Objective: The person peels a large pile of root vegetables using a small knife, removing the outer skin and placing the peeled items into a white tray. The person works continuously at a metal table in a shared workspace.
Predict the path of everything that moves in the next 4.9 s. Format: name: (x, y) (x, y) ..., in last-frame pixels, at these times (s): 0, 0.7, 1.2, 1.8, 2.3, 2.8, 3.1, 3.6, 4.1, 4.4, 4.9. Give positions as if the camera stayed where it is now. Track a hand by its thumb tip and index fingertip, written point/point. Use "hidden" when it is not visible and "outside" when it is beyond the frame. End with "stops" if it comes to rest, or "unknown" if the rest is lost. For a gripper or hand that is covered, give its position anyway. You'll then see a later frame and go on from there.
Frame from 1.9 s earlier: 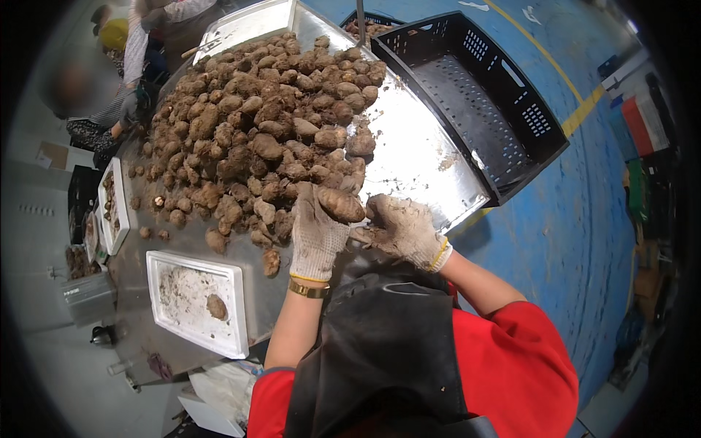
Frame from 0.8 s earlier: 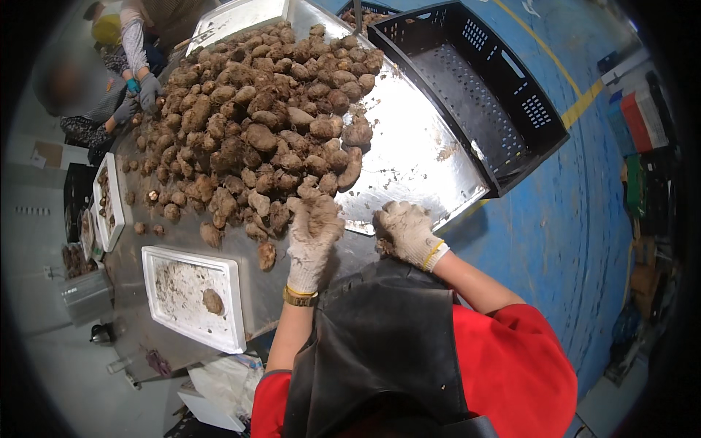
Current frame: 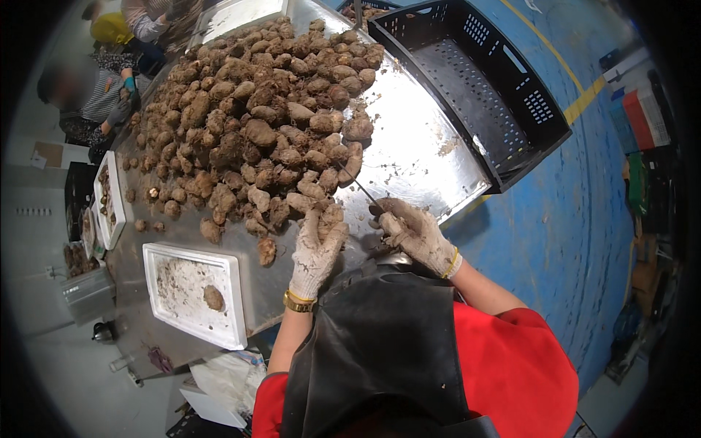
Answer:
small knife with wooden handle: (369, 197) (364, 208) (347, 222) (388, 219) (371, 214) (362, 210) stops
oblong brown taro root: (330, 220) (331, 221) (336, 227) (338, 228) (337, 228) (344, 237) (350, 235) (349, 231) (352, 237) (349, 235) (341, 230)
left hand: (342, 225)/(331, 207) (344, 229)/(332, 213) (350, 233)/(350, 233) (349, 232)/(337, 213) (353, 236)/(328, 212) (353, 246)/(337, 221) (362, 246)/(343, 219) (357, 240)/(344, 217) (366, 253)/(355, 216) (361, 246)/(337, 207) (350, 226)/(343, 213)
right hand: (382, 225)/(377, 209) (379, 228)/(381, 205) (380, 229)/(362, 210) (410, 223)/(399, 197) (393, 217)/(389, 199) (356, 234)/(351, 216) (378, 209)/(377, 201) (369, 216)/(368, 204) (355, 218)/(350, 206) (387, 196)/(385, 187) (382, 203)/(379, 199)

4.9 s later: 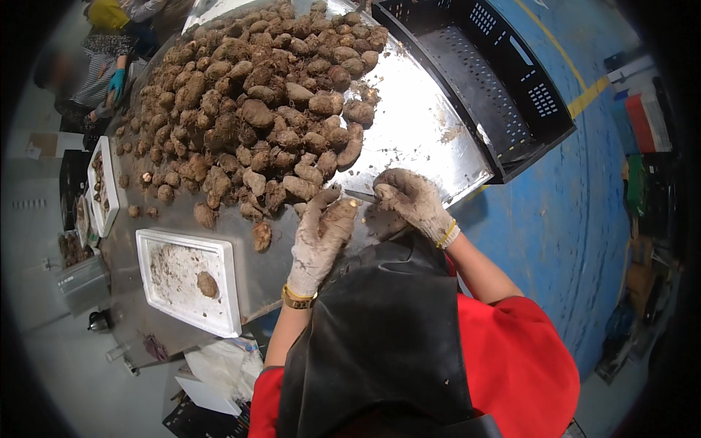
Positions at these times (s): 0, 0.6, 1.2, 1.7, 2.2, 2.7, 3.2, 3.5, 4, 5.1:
oblong brown taro root: (340, 217) (333, 230) (301, 227) (211, 262) stops
plump hairy taro root: (359, 113) (359, 113) (359, 113) (358, 113) (341, 170) (347, 204) (354, 210) (339, 215) (348, 209) (344, 223)
left hand: (349, 213)/(342, 199) (313, 205)/(336, 201) (276, 215)/(304, 219) (198, 274)/(203, 268) (334, 192)/(306, 163) (350, 198)/(347, 183) (345, 194)/(349, 188) (317, 192)/(330, 194) (325, 212)/(318, 206) (325, 216)/(323, 205)
right hand: (382, 190)/(379, 186) (348, 222)/(336, 203) (366, 173)/(364, 161) (359, 121)/(368, 99) (364, 179)/(356, 157) (353, 219)/(350, 184) (353, 222)/(353, 190) (345, 230)/(353, 201) (355, 224)/(358, 191) (345, 238)/(359, 218)

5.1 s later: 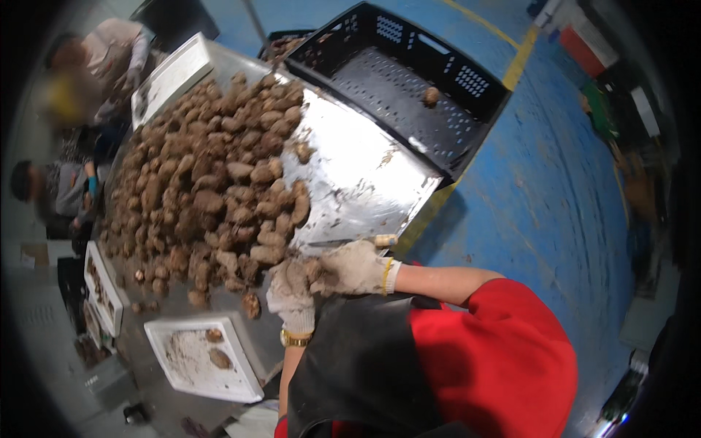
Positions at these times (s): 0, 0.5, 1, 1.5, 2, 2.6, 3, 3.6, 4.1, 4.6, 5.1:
small knife with wooden handle: (364, 242) (316, 245) (317, 244) (317, 246) (319, 242) (323, 239) (321, 240) (321, 242) (323, 238) (315, 245) hidden
plump hairy taro root: (312, 273) (294, 264) (301, 276) (291, 279) (283, 388) (290, 370) (296, 367) (301, 365) (303, 359) (266, 348) (294, 283)
left hand: (299, 270)/(294, 260) (270, 267)/(282, 250) (299, 262)/(296, 259) (287, 273)/(288, 260) (272, 389)/(280, 380) (280, 372)/(288, 366) (287, 372)/(291, 365) (291, 368)/(293, 360) (291, 358)/(291, 357) (254, 350)/(257, 336) (279, 269)/(284, 257)
right hand: (317, 285)/(327, 263) (319, 275)/(329, 259) (322, 282)/(325, 260) (317, 275)/(319, 258) (319, 279)/(316, 266) (326, 279)/(324, 271) (322, 280)/(320, 273) (322, 283)/(319, 277) (321, 283)/(319, 275) (315, 287)/(311, 276) (306, 283)/(297, 267)

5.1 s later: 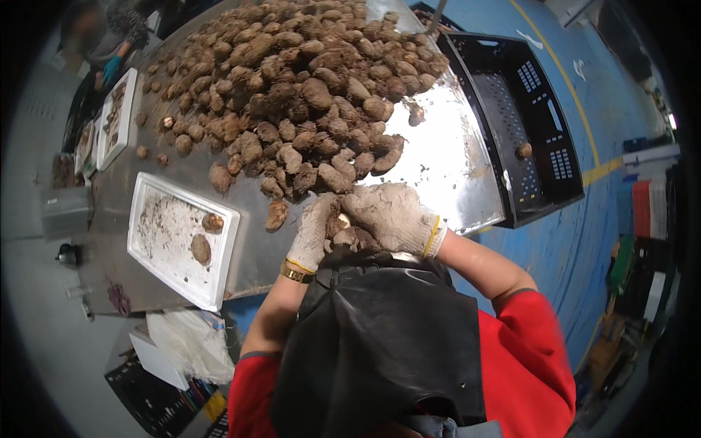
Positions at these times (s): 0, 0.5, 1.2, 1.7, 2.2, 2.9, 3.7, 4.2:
small knife with wooden handle: hidden hidden hidden (373, 201) (372, 205) (398, 217) (427, 230) (427, 230)
plump hairy taro root: (338, 222) (351, 214) (344, 210) (350, 210) (359, 215) (360, 207) (359, 202) (366, 202)
left hand: (331, 200)/(339, 193) (328, 191)/(340, 187) (320, 186)/(337, 178) (332, 182)/(350, 178) (339, 187)/(354, 182) (350, 198)/(344, 180) (342, 189)/(335, 175) (354, 192)/(347, 174)
right hand: (360, 229)/(360, 209) (368, 227)/(371, 209) (374, 203)/(385, 199) (393, 196)/(397, 190) (392, 201)/(394, 194) (385, 220)/(393, 205) (366, 244)/(369, 232) (373, 230)/(376, 216)

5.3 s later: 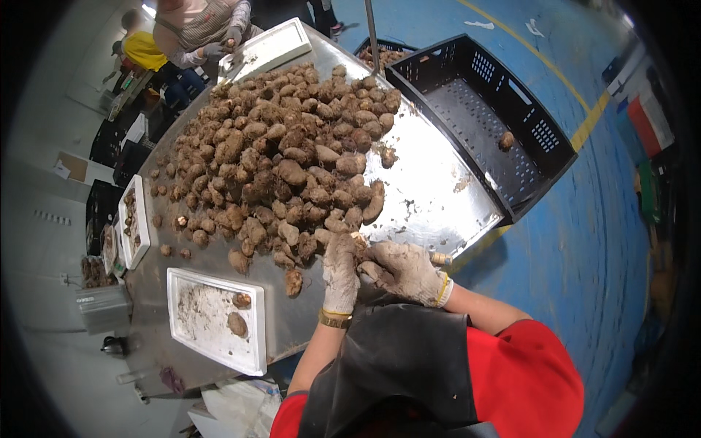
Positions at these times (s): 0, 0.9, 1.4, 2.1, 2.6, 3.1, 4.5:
small knife with wooden handle: (436, 257) (436, 257) (436, 257) (436, 257) (436, 257) (436, 257) (399, 250)
plump hairy taro root: (356, 247) (355, 249) (360, 247) (351, 250) (327, 269) (331, 286) (342, 272)
left hand: (343, 242)/(341, 229) (334, 243)/(344, 235) (351, 259)/(346, 237) (351, 249)/(338, 233) (308, 265)/(331, 254) (316, 272)/(336, 263) (316, 262)/(345, 251)
right hand: (371, 266)/(372, 258) (365, 255)/(369, 250) (365, 254)/(372, 251) (360, 280)/(355, 266) (332, 291)/(335, 281) (335, 290)/(342, 284) (420, 260)/(417, 244)

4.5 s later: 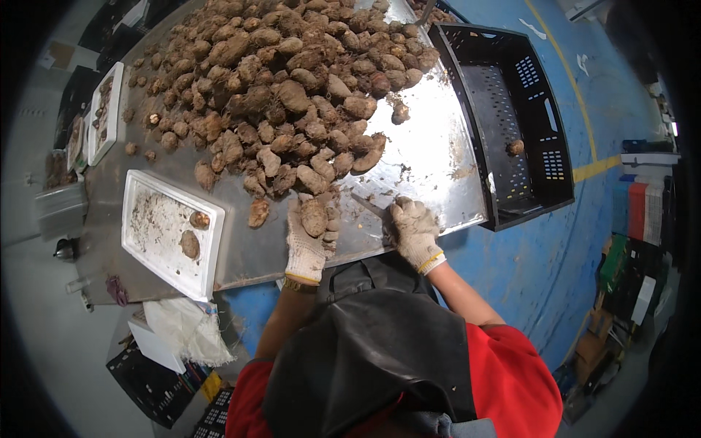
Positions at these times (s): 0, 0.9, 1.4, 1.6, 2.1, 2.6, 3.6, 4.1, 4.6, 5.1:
small knife with wooden handle: (376, 209) (288, 254) (279, 249) (298, 229) (264, 251) (267, 254) (323, 226) (322, 230) stops
plump hairy taro root: (314, 217) (300, 227) (291, 223) (281, 238) (278, 228) (283, 233) (270, 232) (273, 225) (270, 235) (262, 231)
left hand: (289, 199)/(323, 195) (282, 206)/(303, 203) (278, 207)/(292, 203) (267, 216)/(279, 216) (260, 213)/(277, 210) (270, 223)/(285, 219) (258, 209)/(272, 217) (253, 203)/(259, 192) (259, 217)/(253, 205) (245, 222)/(250, 205)
right hand: (395, 228)/(397, 211) (299, 263)/(299, 261) (295, 258)/(292, 254) (310, 237)/(309, 232) (281, 254)/(285, 246) (287, 256)/(291, 248) (339, 234)/(353, 221) (265, 240)/(276, 217) (273, 249)/(283, 245) (279, 228)/(277, 221)

